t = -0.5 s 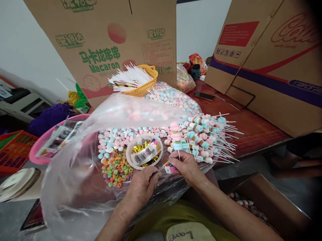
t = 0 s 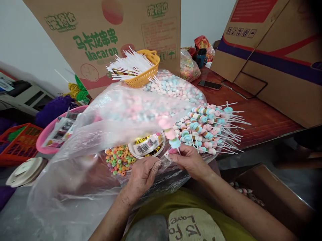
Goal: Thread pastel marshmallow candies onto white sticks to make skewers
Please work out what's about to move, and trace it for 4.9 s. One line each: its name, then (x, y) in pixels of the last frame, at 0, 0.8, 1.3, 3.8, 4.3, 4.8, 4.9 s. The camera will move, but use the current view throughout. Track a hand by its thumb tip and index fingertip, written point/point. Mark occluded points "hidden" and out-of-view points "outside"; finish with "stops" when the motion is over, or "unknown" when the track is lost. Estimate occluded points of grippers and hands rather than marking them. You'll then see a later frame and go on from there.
pastel marshmallow skewer: (170, 133) (189, 152) (201, 130) (193, 154) (193, 156) (193, 157) (195, 150)
clear printed candy wrapper: (165, 161) (162, 157) (170, 163) (170, 155) (169, 158) (174, 157) (172, 157)
left hand: (158, 164)/(160, 166) (151, 162)/(155, 160) (157, 168)/(163, 163) (158, 160)/(160, 156) (160, 158)/(161, 155) (162, 160)/(163, 156) (160, 159)/(163, 154)
right hand: (170, 154)/(172, 157) (217, 158)/(206, 153) (201, 157)/(200, 152) (214, 162)/(207, 161) unknown

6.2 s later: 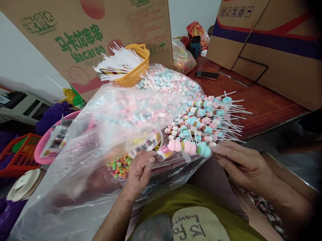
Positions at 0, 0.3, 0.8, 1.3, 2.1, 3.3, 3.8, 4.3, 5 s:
pastel marshmallow skewer: (190, 147) (197, 146) (194, 151) (213, 126) (184, 133) hidden (194, 159) (188, 164) (182, 168)
clear printed candy wrapper: (162, 153) (165, 155) (166, 155) (176, 155) (177, 161) (174, 158) (176, 161) (180, 164) (179, 170)
left hand: (152, 160)/(158, 156) (152, 163)/(159, 156) (155, 163)/(162, 155) (167, 167)/(167, 155) (168, 164)/(169, 172) (159, 164)/(161, 166) (161, 165)/(163, 165) (165, 164)/(166, 161) (195, 194)/(183, 183)
right hand: (217, 156)/(208, 151) (227, 156)/(217, 150) (224, 160)/(213, 153) (196, 153)/(193, 149) (184, 150)/(188, 156) unknown

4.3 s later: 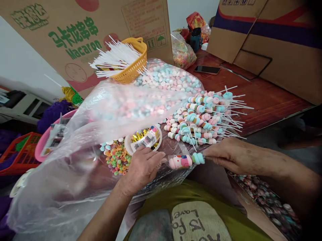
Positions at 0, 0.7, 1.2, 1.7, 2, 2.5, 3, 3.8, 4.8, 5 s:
pastel marshmallow skewer: (187, 161) (181, 165) (173, 168) (164, 179) (160, 158) (160, 161) (159, 163) (162, 172) (160, 181) (164, 171)
clear printed candy wrapper: (178, 161) (177, 166) (173, 167) (165, 178) (161, 157) (162, 160) (160, 162) (162, 172) (159, 183) (163, 171)
left hand: (163, 161)/(165, 158) (193, 191)/(181, 179) (186, 180)/(181, 172) (162, 206)/(171, 192) (148, 157)/(149, 157) (161, 167)/(151, 161) (165, 169)/(152, 167) (171, 169)/(173, 161) (168, 166)/(167, 170) (167, 160)/(166, 164)
right hand: (207, 157)/(214, 163) (196, 159)/(192, 159) (193, 156)/(198, 162) (198, 156)/(196, 160) (195, 151)/(203, 158) (197, 154)/(206, 162) (193, 157)/(202, 164) (181, 160)/(186, 165) (184, 153)/(195, 159) (180, 153)/(189, 159)

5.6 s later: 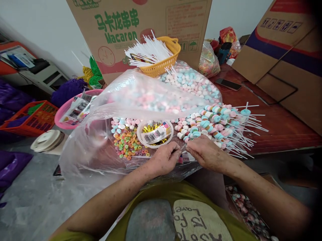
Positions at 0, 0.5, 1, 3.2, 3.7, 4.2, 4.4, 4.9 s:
pastel marshmallow skewer: (177, 159) (168, 167) (167, 160) (137, 165) (168, 155) (167, 169) (164, 165) (171, 164)
clear printed candy wrapper: (180, 159) (173, 162) (170, 157) (136, 168) (168, 158) (167, 171) (163, 167) (171, 166)
gold twist tie: hidden hidden hidden hidden (182, 144) (168, 149) (169, 153) (174, 146)
left hand: (181, 150)/(181, 156) (175, 159)/(178, 162) (175, 160)/(174, 165) (140, 153)/(144, 158) (172, 143)/(172, 146) (172, 151)/(170, 161) (170, 153)/(166, 163) (176, 143)/(171, 139)
right hand: (188, 149)/(194, 156) (187, 141)/(188, 140) (185, 140)/(183, 145) (158, 127)/(161, 126) (184, 144)/(184, 151) (172, 153)/(178, 158) (169, 155)/(170, 158) (179, 144)/(180, 152)

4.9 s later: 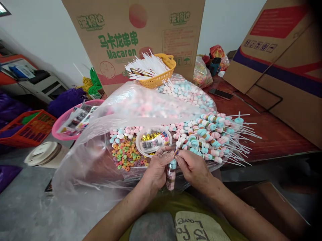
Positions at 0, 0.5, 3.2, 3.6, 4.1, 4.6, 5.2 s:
pastel marshmallow skewer: (171, 175) (195, 141) hidden hidden hidden hidden hidden
clear printed candy wrapper: (171, 177) (196, 140) hidden hidden hidden hidden hidden
gold twist tie: (174, 156) (190, 156) hidden hidden hidden hidden hidden
crumpled white tissue: hidden hidden (311, 136) (302, 145) stops
clear printed candy wrapper: hidden hidden (156, 145) (156, 145) (162, 138) (159, 143) (163, 138)
left hand: (176, 153)/(170, 148) (186, 149)/(192, 169) (130, 146)/(132, 140) (137, 134)/(138, 130) (164, 146)/(158, 140) (158, 136)/(157, 137) (161, 133)/(160, 132)
right hand: (179, 154)/(180, 162) (195, 156)/(198, 166) (302, 133)/(310, 134) (246, 131)/(252, 146) (182, 148)/(182, 150) (190, 147)/(187, 148) (169, 129)/(170, 135)

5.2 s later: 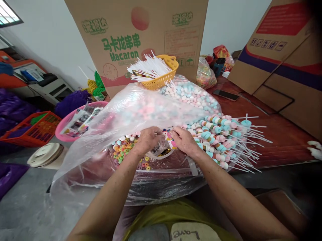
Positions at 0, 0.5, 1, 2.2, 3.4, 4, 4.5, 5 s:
clear printed candy wrapper: (165, 141) (180, 163) (187, 158) (188, 171) (182, 176) (160, 192) (172, 181) (129, 186)
pastel marshmallow skewer: hidden hidden (217, 162) (199, 171) (180, 179) (161, 191) (172, 180) (128, 181)
left hand: (162, 136)/(162, 135) (177, 163)/(173, 165) (175, 160)/(181, 159) (198, 186)/(187, 174) (194, 185)/(188, 186) (181, 183)/(174, 191) (164, 183)/(167, 181) (131, 163)/(135, 165)
right hand: (171, 132)/(173, 138) (181, 159)/(184, 168) (229, 153)/(228, 155) (229, 173)/(221, 175) (195, 167)/(185, 154) (185, 171)/(174, 167) (170, 173)/(177, 186) unknown

